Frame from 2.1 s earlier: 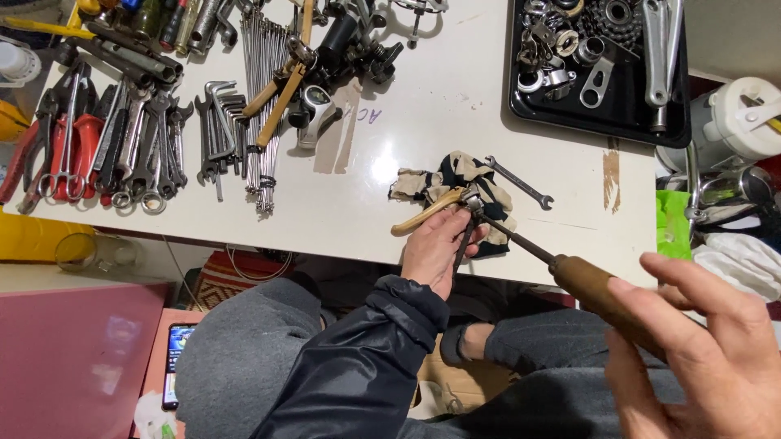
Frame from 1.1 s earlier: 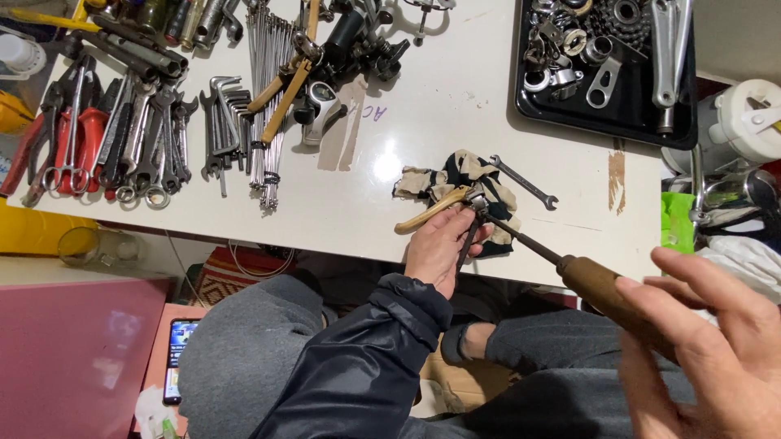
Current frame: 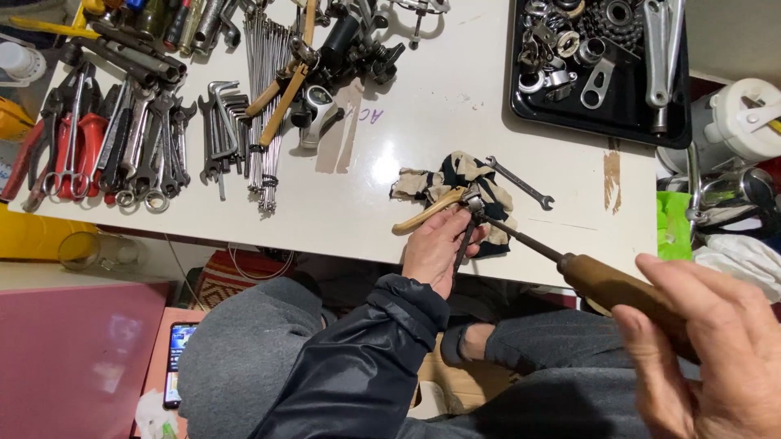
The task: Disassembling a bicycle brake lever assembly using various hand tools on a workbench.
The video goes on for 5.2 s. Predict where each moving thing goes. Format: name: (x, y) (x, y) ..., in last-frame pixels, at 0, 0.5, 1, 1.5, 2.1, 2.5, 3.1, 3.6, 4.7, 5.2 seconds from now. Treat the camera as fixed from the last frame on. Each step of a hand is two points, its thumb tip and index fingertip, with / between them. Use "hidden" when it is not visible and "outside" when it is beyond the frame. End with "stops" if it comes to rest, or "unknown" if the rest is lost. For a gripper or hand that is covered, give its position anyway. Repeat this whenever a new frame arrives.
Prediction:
right hand: (616, 315)/(645, 261) (616, 314)/(635, 270) (616, 314)/(665, 257) (611, 311)/(636, 279) (616, 314)/(670, 252) (630, 308)/(662, 260) (622, 310)/(669, 251) (630, 312)/(658, 261) (615, 312)/(655, 258) (633, 312)/(662, 263)

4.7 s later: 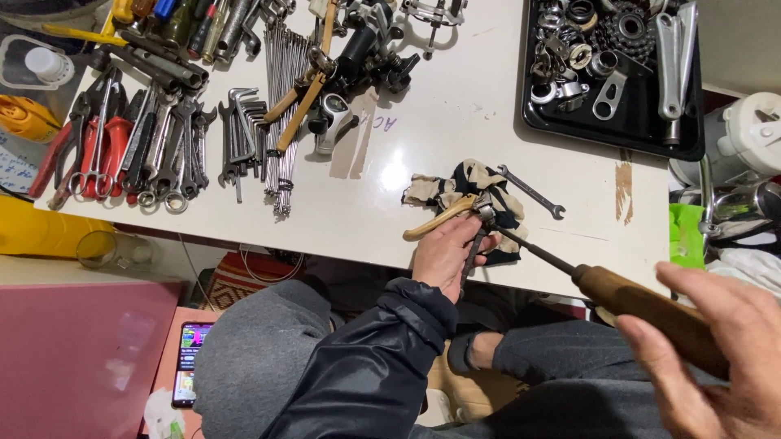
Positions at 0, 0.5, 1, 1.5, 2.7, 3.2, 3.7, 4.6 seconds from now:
wooden-handled screwdriver: (598, 283) (604, 279) (604, 279) (609, 280) (613, 279) (615, 281) (612, 285) (640, 288)
right hand: (627, 321)/(668, 268) (646, 321)/(675, 273) (644, 322)/(665, 277) (654, 316)/(670, 271) (648, 323)/(680, 267) (667, 320)/(689, 268) (651, 334)/(666, 302) (706, 325)/(725, 280)

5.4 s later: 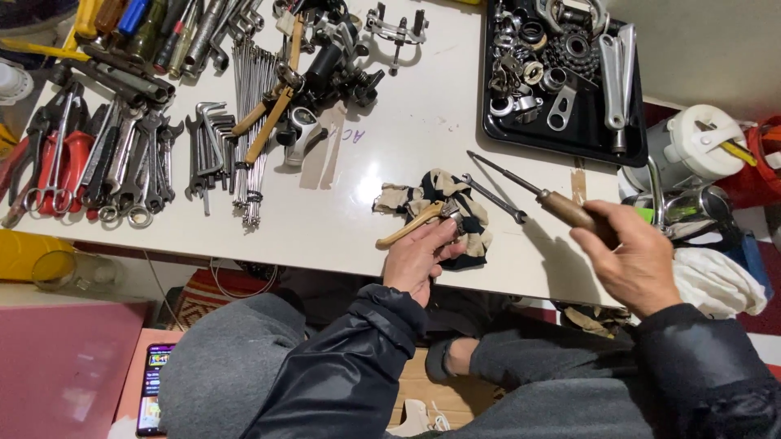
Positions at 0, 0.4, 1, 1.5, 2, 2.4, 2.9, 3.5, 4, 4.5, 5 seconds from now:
wooden-handled screwdriver: (550, 201) (546, 198) (560, 184) stops
small open-end wrench: (494, 198) (494, 198) (492, 198) (495, 200) (495, 200) (495, 200) (508, 184) stops
small open-end wrench: hidden hidden hidden hidden (455, 272) (506, 194) (512, 183) stops
left hand: (452, 224)/(448, 219) (453, 224)/(449, 220) (452, 221)/(450, 222) (452, 221)/(450, 221) (453, 223)/(450, 224) (457, 229)/(451, 223) (471, 228)/(456, 225) (450, 202)/(454, 223) (451, 203)/(456, 222) (463, 206)/(454, 221) (467, 207)/(458, 222)
right hand: (577, 235)/(586, 205) (555, 226)/(566, 197) (509, 220)/(520, 216) (454, 282)/(466, 271) (473, 293)/(476, 289) (516, 214)/(516, 207) (513, 194)/(522, 196) (469, 234)/(471, 227) (472, 235)/(478, 234) stops

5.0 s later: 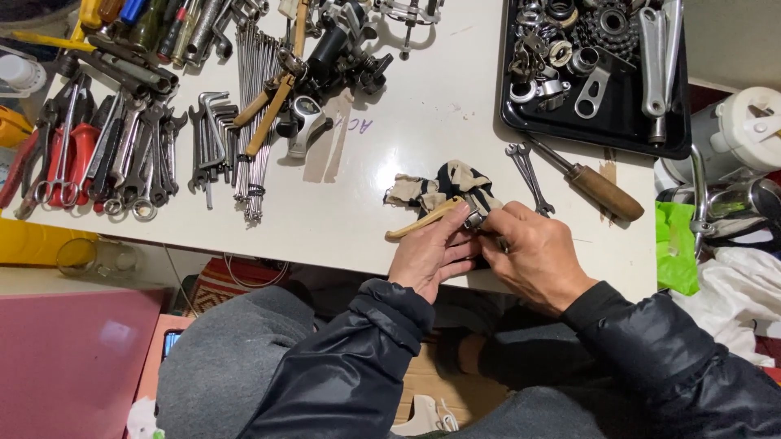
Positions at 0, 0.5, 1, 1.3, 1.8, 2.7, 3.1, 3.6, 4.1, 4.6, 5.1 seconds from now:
thin metal bolt: hidden hidden hidden hidden hidden hidden (493, 229) (483, 222) (484, 216) (479, 213) (470, 212)
left hand: (474, 205)/(467, 219) (475, 208)/(468, 220) (476, 206)/(469, 221) (476, 206)/(469, 221) (476, 206)/(470, 221) (474, 205)/(467, 221) (473, 204)/(468, 219) (472, 201)/(471, 221) (469, 199)/(467, 220) (452, 189)/(453, 220) (446, 190)/(455, 222)
right hand: (480, 237)/(489, 238) (480, 233)/(487, 237) (481, 236)/(491, 239) (480, 236)/(486, 237) (479, 240)/(488, 236) (486, 236)/(489, 231) (491, 236)/(493, 229) (481, 230)/(485, 223) (480, 223)/(487, 216) (479, 217)/(489, 212) (468, 220)/(476, 210)

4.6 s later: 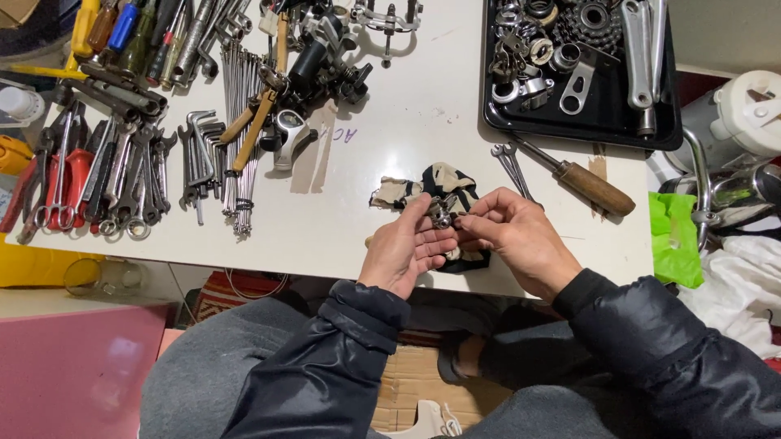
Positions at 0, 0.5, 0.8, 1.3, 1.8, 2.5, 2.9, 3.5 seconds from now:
brake lever with tan handle: (430, 215) (430, 215) (430, 213) (429, 213) (428, 211) (391, 199) (342, 196) (330, 191)
black and beige striped rag: (443, 188) (443, 188) (443, 188) (443, 188) (443, 188) (443, 188) (441, 204) (432, 212)
thin metal bolt: (460, 216) (451, 215) (453, 211) (458, 203) (463, 194) (457, 210) (465, 190) (477, 162)
left hand: (430, 194)/(435, 224) (425, 195)/(437, 226) (426, 200)/(440, 228) (424, 199)/(440, 226) (424, 198)/(448, 221) (385, 184)/(411, 203) (364, 180)/(383, 201) (375, 204)/(373, 223)
right hand: (460, 220)/(470, 214) (449, 224)/(457, 214) (450, 225)/(453, 219) (448, 231)/(449, 224) (451, 208)/(459, 193) (455, 218)/(454, 206) (446, 230)/(444, 235) (471, 176)/(480, 165)

